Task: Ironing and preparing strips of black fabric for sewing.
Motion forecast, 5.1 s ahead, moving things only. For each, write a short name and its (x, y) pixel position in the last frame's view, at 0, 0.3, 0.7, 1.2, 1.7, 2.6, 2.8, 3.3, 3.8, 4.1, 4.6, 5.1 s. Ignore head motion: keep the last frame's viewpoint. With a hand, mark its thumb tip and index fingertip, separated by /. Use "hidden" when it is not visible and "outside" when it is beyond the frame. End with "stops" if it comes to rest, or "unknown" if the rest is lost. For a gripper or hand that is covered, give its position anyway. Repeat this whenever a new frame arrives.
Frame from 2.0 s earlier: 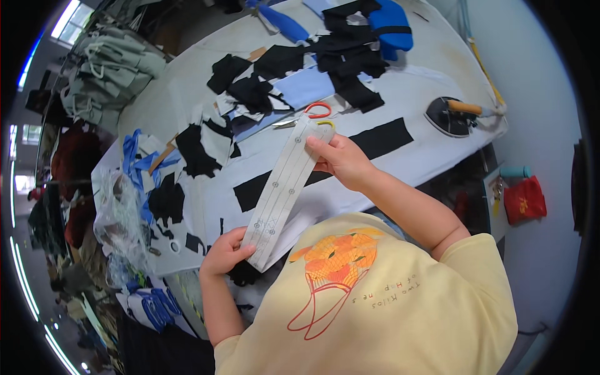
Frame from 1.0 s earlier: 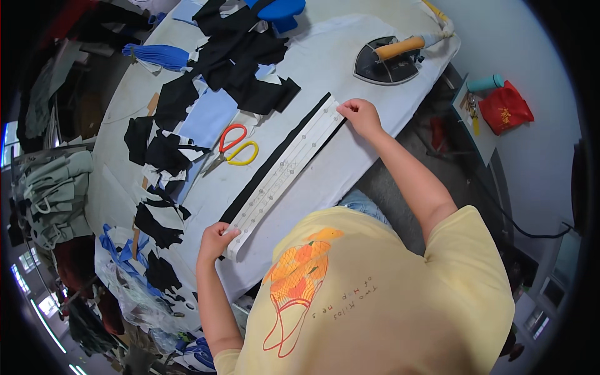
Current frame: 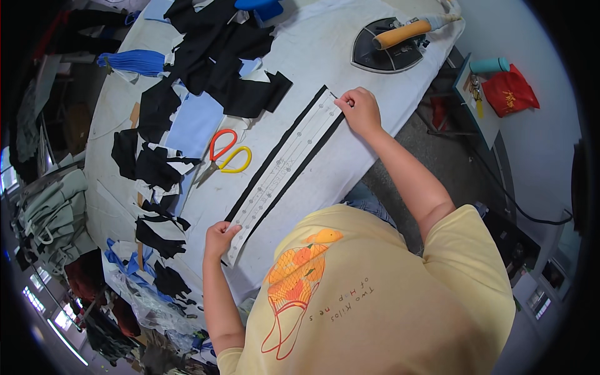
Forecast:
left hand: (239, 227)/(235, 229) (240, 226)/(236, 228) (240, 227)/(236, 229) (241, 226)/(235, 229) (241, 225)/(235, 228) (239, 226)/(233, 231) (242, 225)/(234, 231) (238, 227)/(227, 235) (224, 249)/(217, 249) (228, 250)/(216, 250) (264, 226)/(242, 215) (254, 239)/(233, 233)
right hand: (337, 101)/(346, 103) (338, 101)/(346, 104) (338, 102)/(347, 104) (339, 102)/(346, 103) (341, 100)/(349, 101) (315, 166)/(298, 143) (310, 185)/(289, 165) (285, 223)/(258, 215) (279, 224)/(253, 213) (280, 222)/(254, 211) (280, 221)/(254, 211) (281, 217)/(254, 208)

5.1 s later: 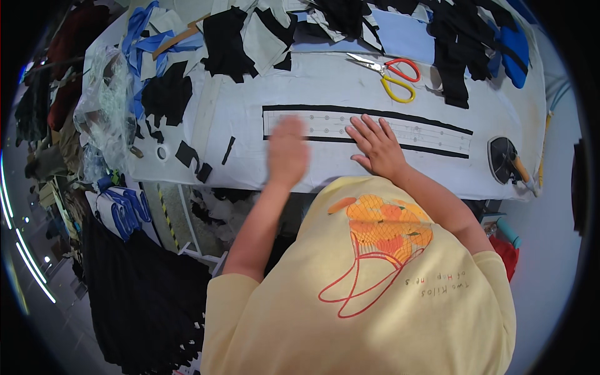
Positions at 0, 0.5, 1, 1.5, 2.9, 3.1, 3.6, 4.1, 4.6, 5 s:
long black fabric strip: (369, 112) (369, 112) (369, 112) (369, 112) (369, 112) (369, 112) (369, 112) (355, 139) stops
left hand: (306, 146)/(300, 122) (292, 139)/(291, 113) (409, 156)/(419, 142) (440, 160)/(444, 149) (437, 169)/(447, 154) (438, 170)/(448, 154) (448, 177)/(460, 159) (452, 188)/(462, 164) (435, 184)/(433, 153) (389, 172)/(369, 147)
right hand: (355, 156)/(350, 127) (434, 161)/(450, 143) (457, 161)/(461, 153) (458, 156)/(461, 153) (460, 173)/(462, 163) (457, 173)/(461, 158) (460, 165)/(462, 153) (461, 153)/(460, 149) stops

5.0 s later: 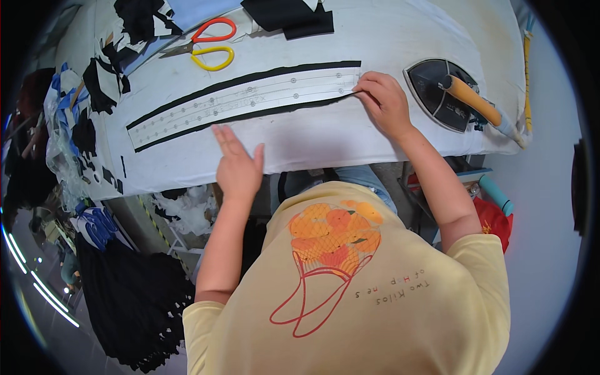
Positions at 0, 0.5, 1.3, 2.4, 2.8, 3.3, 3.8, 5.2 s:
long black fabric strip: (247, 116) (244, 116) (244, 117) (244, 114) (245, 112) (243, 116) (242, 117) (228, 118)
steam iron with wooden handle: (448, 96) (448, 96) (448, 96) (448, 96) (418, 111) (381, 116) (326, 119) (268, 126)
left hand: (259, 147)/(222, 128) (294, 123)/(294, 105) (309, 112)/(303, 104) (305, 109)/(328, 98) (307, 109)/(328, 97) (279, 111)/(268, 100) (270, 105)/(262, 100) (220, 141)/(218, 132)
right hand: (359, 94)/(359, 89) (354, 102)/(352, 96) (356, 99)/(363, 96) (437, 91)/(446, 75) (428, 125)/(430, 106) (382, 128)/(386, 109) (324, 135)/(325, 114) (277, 144)/(270, 125)

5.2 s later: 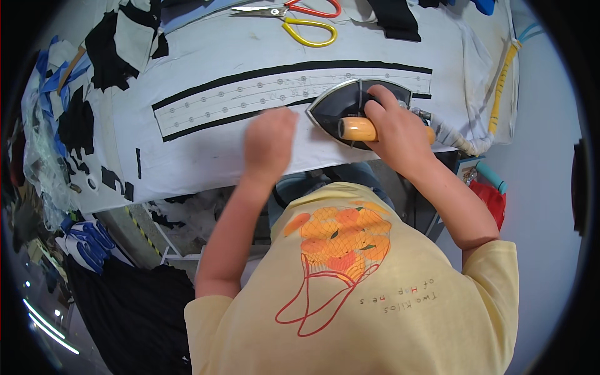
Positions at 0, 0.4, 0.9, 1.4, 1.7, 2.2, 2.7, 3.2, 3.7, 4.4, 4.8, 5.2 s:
long black fabric strip: (293, 104) (293, 104) (293, 104) (295, 101) (288, 103) (271, 106) (286, 70) (288, 70) (291, 70) stops
steam iron with wooden handle: (362, 115) (363, 117) (366, 118) (364, 115) (334, 117) (314, 118) (275, 121) (254, 125) (244, 128) (183, 129) (312, 116) (456, 113)
left hand: (292, 127)/(291, 117) (277, 142)/(253, 119) (184, 150)/(160, 144) (269, 111)/(258, 104) (262, 105)/(252, 102) (234, 118)/(222, 111) (213, 122)/(202, 115) (198, 121)/(189, 120) (184, 133)/(172, 130) (136, 144)/(136, 140) (147, 135)/(146, 127) (281, 30)/(293, 14)
right hand: (371, 134)/(371, 115) (375, 134)/(376, 115) (380, 133)/(382, 114) (376, 134)/(378, 115) (343, 141)/(344, 117) (310, 149)/(325, 115) (267, 156)/(280, 122) (247, 162)/(257, 128) (242, 160)/(246, 130) (168, 144)/(169, 138) (312, 137)/(319, 113) (462, 116)/(473, 106)

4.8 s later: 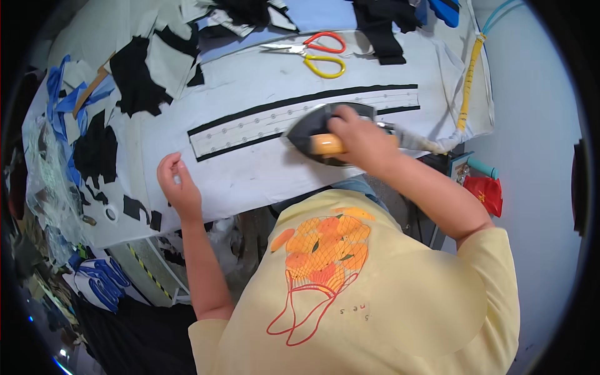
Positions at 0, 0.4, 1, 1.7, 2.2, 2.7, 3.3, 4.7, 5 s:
long black fabric strip: (301, 99) (301, 99) (301, 99) (296, 106) (303, 102) (304, 102) (321, 100) (300, 102) (299, 106)
steam iron with wooden handle: (334, 135) (443, 117) (462, 97) stops
red and yellow scissors: (305, 51) (305, 51) (305, 51) (305, 51) (314, 50) (333, 67) (327, 7) stops
black fabric scrap: (384, 41) (384, 41) (391, 39) (384, 25) stops
left hand: (180, 161)/(179, 153) (302, 66)/(309, 52) (367, 16)/(358, 11) (375, 95)/(375, 88) (323, 63)/(327, 50) (331, 74)/(343, 62) (361, 63)/(362, 56) (258, 114)/(257, 100) (304, 112)/(301, 102)
right hand: (336, 152)/(339, 132) (447, 118)/(454, 108) (461, 92)/(469, 88) (407, 106)/(402, 97) (401, 93)/(398, 84) (400, 94)/(399, 85) (404, 91)/(404, 83) (404, 93)/(406, 89) (405, 92)/(406, 89)

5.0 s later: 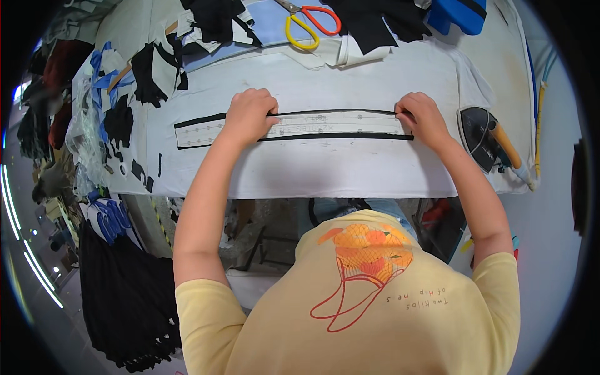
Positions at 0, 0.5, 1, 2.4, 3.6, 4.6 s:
long black fabric strip: (294, 112) (289, 109) (287, 108) (308, 110) (308, 112) (261, 116)
steam iron with wooden handle: (486, 139) (486, 139) (486, 139) (480, 137) (367, 109) (295, 110)
left hand: (274, 122)/(271, 112) (206, 126)/(203, 118) (169, 128)/(168, 125) (370, 131)/(385, 115) (299, 128)/(310, 113) (238, 135)/(237, 121)
right hand: (402, 116)/(404, 112) (406, 115)/(407, 111) (408, 115)/(408, 111) (482, 135)/(492, 129) (371, 106)/(365, 96) (296, 112)/(292, 94)

